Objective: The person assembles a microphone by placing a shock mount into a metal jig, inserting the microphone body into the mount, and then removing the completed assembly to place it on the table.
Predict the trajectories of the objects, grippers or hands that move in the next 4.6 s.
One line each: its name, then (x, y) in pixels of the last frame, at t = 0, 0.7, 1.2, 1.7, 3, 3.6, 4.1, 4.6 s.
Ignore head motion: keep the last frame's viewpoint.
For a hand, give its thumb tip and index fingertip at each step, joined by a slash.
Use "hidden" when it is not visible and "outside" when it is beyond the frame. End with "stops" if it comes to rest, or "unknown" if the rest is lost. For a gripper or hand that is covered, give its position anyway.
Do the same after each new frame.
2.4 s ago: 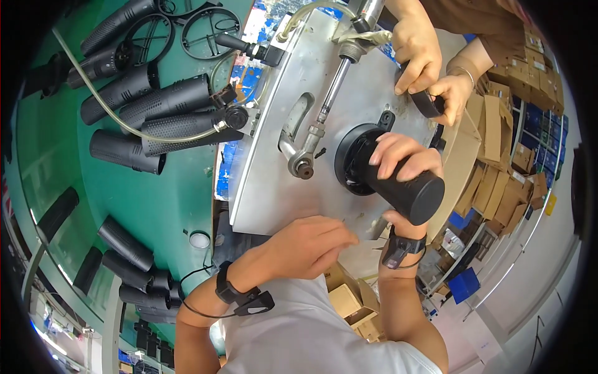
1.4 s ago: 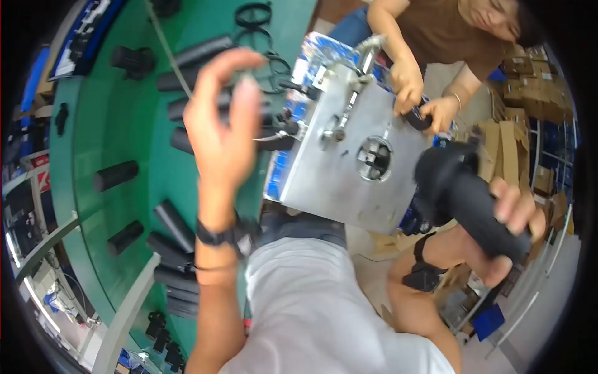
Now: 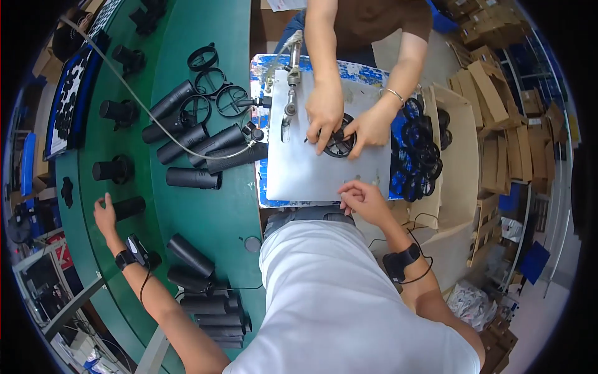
black cylindrical microphone body: (128, 208) (126, 207) (120, 213) (315, 219) (365, 209) stops
left hand: (108, 194)/(100, 198) (115, 200)/(103, 204) (97, 202)/(81, 202) (324, 225)/(318, 191) (266, 127)/(252, 119) (236, 89)/(237, 90) stops
right hand: (344, 197)/(339, 194) (342, 193)/(337, 192) (339, 202)/(334, 197) (309, 243)/(304, 197) (354, 215)/(352, 191) stops

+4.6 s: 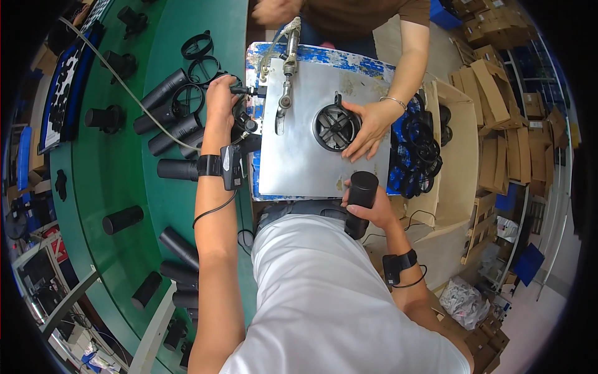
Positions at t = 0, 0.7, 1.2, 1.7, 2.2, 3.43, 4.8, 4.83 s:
black cylindrical microphone body: (360, 203) (360, 203) (371, 201) (315, 207) (308, 198) (303, 166) (370, 153) (369, 155)
left hand: (232, 77)/(230, 75) (255, 164)/(252, 157) (295, 188)/(296, 175) (311, 230)/(313, 185) (313, 215)/(323, 189) (321, 184)/(334, 154) (336, 188)/(332, 138) (334, 188)/(330, 139)
right hand: (351, 209)/(348, 185) (351, 210)/(348, 186) (355, 214)/(358, 181) (322, 226)/(317, 194) (354, 187)/(350, 177) (345, 126)/(359, 122) (388, 168)/(380, 123) (397, 168)/(388, 123)

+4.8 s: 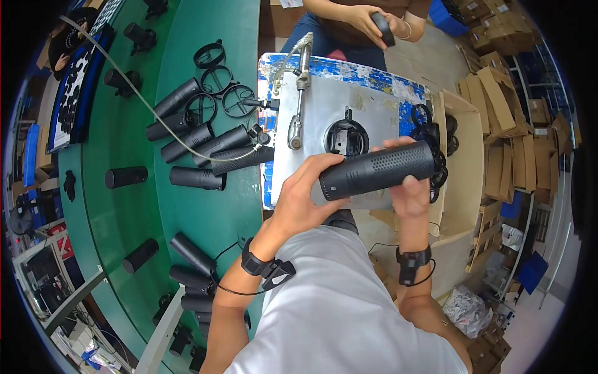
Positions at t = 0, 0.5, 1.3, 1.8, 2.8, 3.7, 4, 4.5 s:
black cylindrical microphone body: (377, 170) (377, 180) (369, 145) (368, 142) (383, 140) (118, 174) (121, 159) (121, 159)
black cylindrical microphone body: (126, 177) (126, 177) (126, 177) (126, 177) (126, 177) (126, 177) (119, 178) (97, 181)
left hand: (343, 201)/(340, 155) (347, 187)/(341, 152) (316, 187)/(317, 170) (243, 94)/(245, 85) (246, 98)/(243, 97) (119, 166)/(104, 179) (125, 118)/(102, 119) (90, 173)/(90, 169)
right hand: (403, 183)/(395, 139) (395, 207)/(410, 160) (350, 148)/(375, 130) (355, 155)/(367, 127) (375, 135)/(387, 113) (343, 193)/(335, 175) (369, 188)/(364, 174) (340, 211)/(333, 191)

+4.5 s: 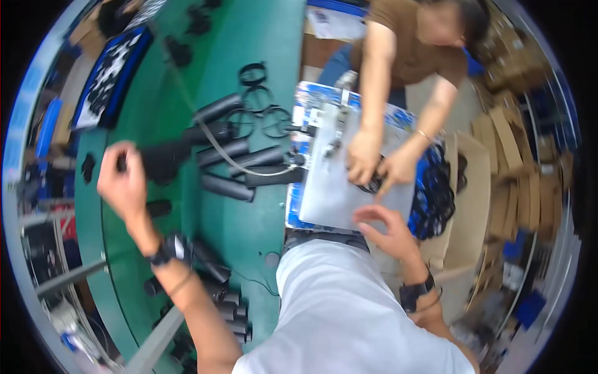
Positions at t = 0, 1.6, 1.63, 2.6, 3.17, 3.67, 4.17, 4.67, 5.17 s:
black cylindrical microphone body: (145, 159) (323, 225) (323, 226) (319, 225) (280, 184) (284, 126) (280, 135) stops
left hand: (134, 150)/(135, 147) (320, 237)/(322, 213) (320, 237)/(322, 213) (323, 238)/(329, 208) (300, 183)/(295, 165) (273, 88)/(282, 99) (298, 129)/(291, 130) (296, 130)/(288, 131) (292, 136)/(292, 128)

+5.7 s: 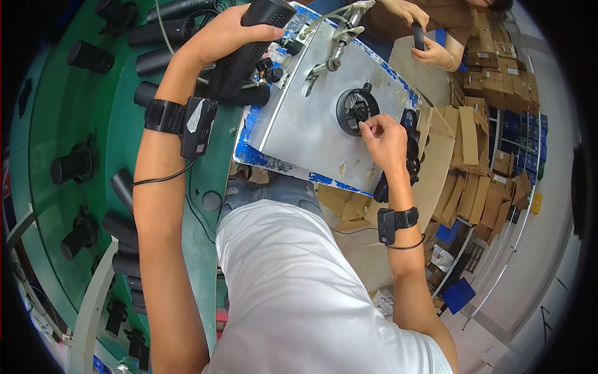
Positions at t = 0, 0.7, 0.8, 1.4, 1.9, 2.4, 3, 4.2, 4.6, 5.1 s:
black cylindrical microphone body: (249, 43) (268, 86) (252, 60) (247, 21) (306, 136) (303, 143) (387, 183) (372, 125) (385, 126) (377, 125)
left hand: (284, 34)/(280, 26) (292, 90)/(282, 68) (285, 45)/(274, 46) (289, 17)/(275, 20) (315, 167)/(325, 141) (315, 170)/(321, 146) (357, 198)/(387, 142) (314, 156)/(318, 143) (310, 152)/(314, 143) (301, 147)/(308, 142)
right hand: (363, 128)/(369, 129) (341, 141)/(375, 104) (339, 140)/(373, 104) (349, 132)/(371, 108) (354, 117)/(362, 116) (361, 116)/(368, 115) (394, 207)/(409, 168) (375, 139)/(388, 120) (379, 145)/(387, 103) (363, 119)/(386, 106)

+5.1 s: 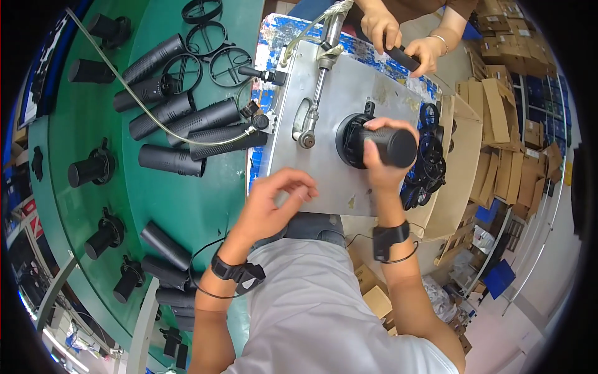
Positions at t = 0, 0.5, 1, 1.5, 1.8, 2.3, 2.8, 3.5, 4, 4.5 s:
black cylindrical microphone body: (385, 146) (388, 149) (443, 162) (175, 310) (132, 305) (157, 335) outside (202, 345) (210, 360) (188, 271)
black ring shock mount: (358, 140) (358, 140) (406, 154) (226, 264) (186, 281) (194, 297) (206, 317) (217, 297) (211, 300) (217, 263)
left hand: (302, 188)/(309, 180) (255, 68)/(246, 76) (234, 64)/(233, 59) (169, 318)/(100, 207) (136, 306)/(93, 216) (199, 336)/(124, 252) (208, 350)/(128, 296) (258, 333)/(142, 261) (252, 325)/(133, 271) (258, 292)/(143, 214)
right hand: (369, 140)/(393, 122) (369, 144)/(397, 128) (439, 155)/(451, 125) outside/(37, 116) (111, 373)/(42, 243) outside/(66, 315) outside outside/(102, 360) outside outside/(67, 157)

